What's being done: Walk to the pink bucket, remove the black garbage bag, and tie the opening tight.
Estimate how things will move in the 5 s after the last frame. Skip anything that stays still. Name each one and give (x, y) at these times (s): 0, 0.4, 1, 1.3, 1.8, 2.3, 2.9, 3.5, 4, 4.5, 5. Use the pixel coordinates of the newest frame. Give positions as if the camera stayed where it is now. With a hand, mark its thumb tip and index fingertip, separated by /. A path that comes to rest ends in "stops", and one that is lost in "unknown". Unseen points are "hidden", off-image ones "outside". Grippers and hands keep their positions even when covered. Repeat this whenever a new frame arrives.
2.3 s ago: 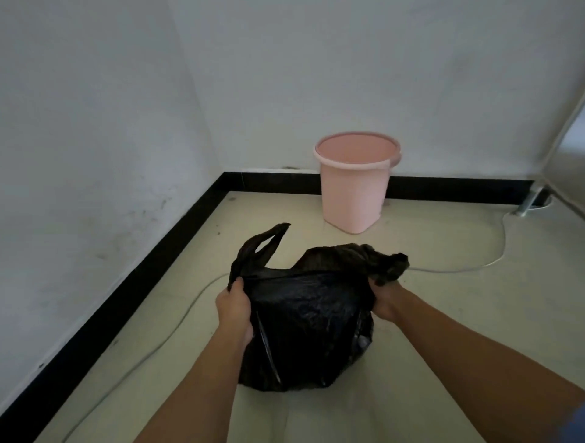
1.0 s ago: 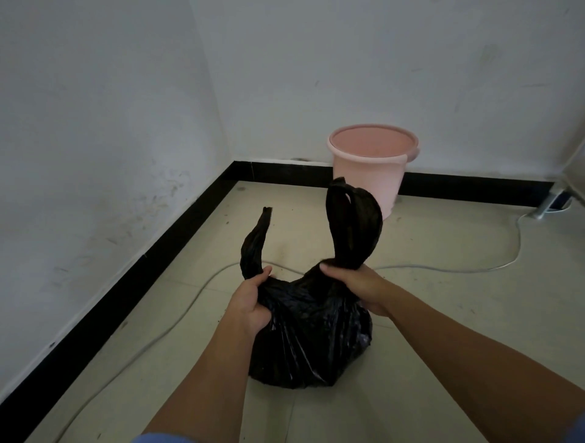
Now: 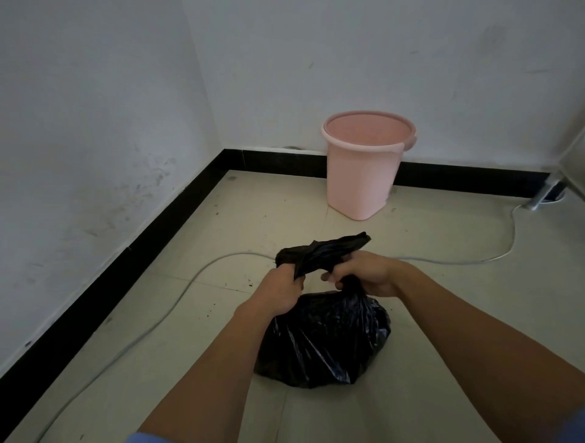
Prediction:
black garbage bag: (322, 336) (323, 338) (324, 333) (318, 331) (316, 323) (314, 316) (314, 334) (316, 338) (318, 338) (319, 346) (316, 351)
left hand: (301, 273)/(300, 284) (320, 294)/(320, 303) (316, 293)/(314, 294) (283, 285)/(289, 286) (282, 264)/(288, 265) (248, 263)/(239, 264) (304, 297)/(293, 291) (310, 295)/(306, 296) (308, 306)/(290, 313) (290, 236)/(298, 231) (274, 259)/(278, 253)
right hand: (325, 279)/(320, 273) (338, 237)/(321, 248) (340, 250)/(340, 260) (330, 244)/(320, 252) (338, 239)/(329, 246) (392, 242)/(384, 237) (375, 246)/(352, 264) (342, 260)/(338, 274) (319, 248)/(312, 264) (295, 293)/(316, 291) (301, 280)/(310, 304)

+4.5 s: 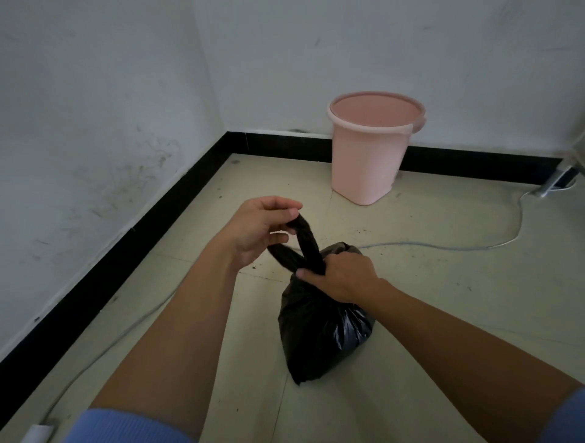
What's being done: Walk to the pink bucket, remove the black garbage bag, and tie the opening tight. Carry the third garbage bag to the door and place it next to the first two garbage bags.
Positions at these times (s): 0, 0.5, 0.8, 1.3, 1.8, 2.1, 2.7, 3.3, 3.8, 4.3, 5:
black garbage bag: (322, 324) (319, 330) (310, 318) (306, 317) (319, 326) (318, 326) (331, 333) (327, 330) (324, 330) (316, 302) hidden
left hand: (295, 215)/(303, 210) (278, 239)/(282, 233) (297, 268)/(299, 254) (303, 277)/(305, 278) (314, 287)/(318, 285) (296, 282)/(300, 282) (316, 277)/(321, 280) (322, 268)/(314, 275) (278, 272)/(275, 276) (250, 353)/(254, 355) unknown
right hand: (298, 273)/(320, 272) (305, 260)/(313, 284) (329, 250)/(326, 263) (329, 271)/(332, 267) (340, 259)/(344, 266) (356, 236)/(359, 245) (379, 256)/(377, 259) (385, 245)/(386, 247) (372, 231)/(378, 238) (351, 283)/(361, 292) unknown

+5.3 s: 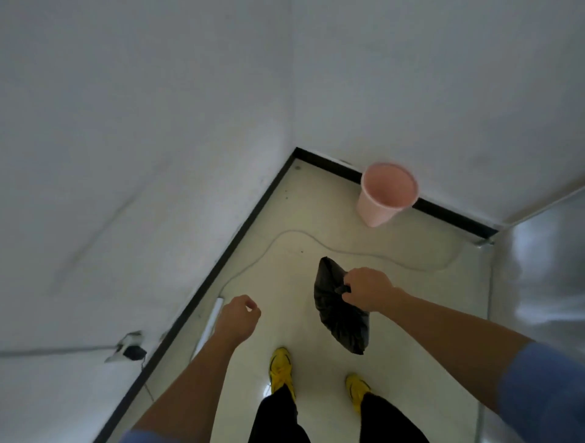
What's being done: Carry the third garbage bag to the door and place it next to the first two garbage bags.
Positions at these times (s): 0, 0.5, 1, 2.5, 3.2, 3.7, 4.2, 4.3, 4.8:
black garbage bag: (339, 309) outside outside hidden hidden hidden hidden hidden outside
left hand: (257, 308)/(254, 309) outside unknown
right hand: (344, 293)/(351, 291) outside/(240, 442) unknown

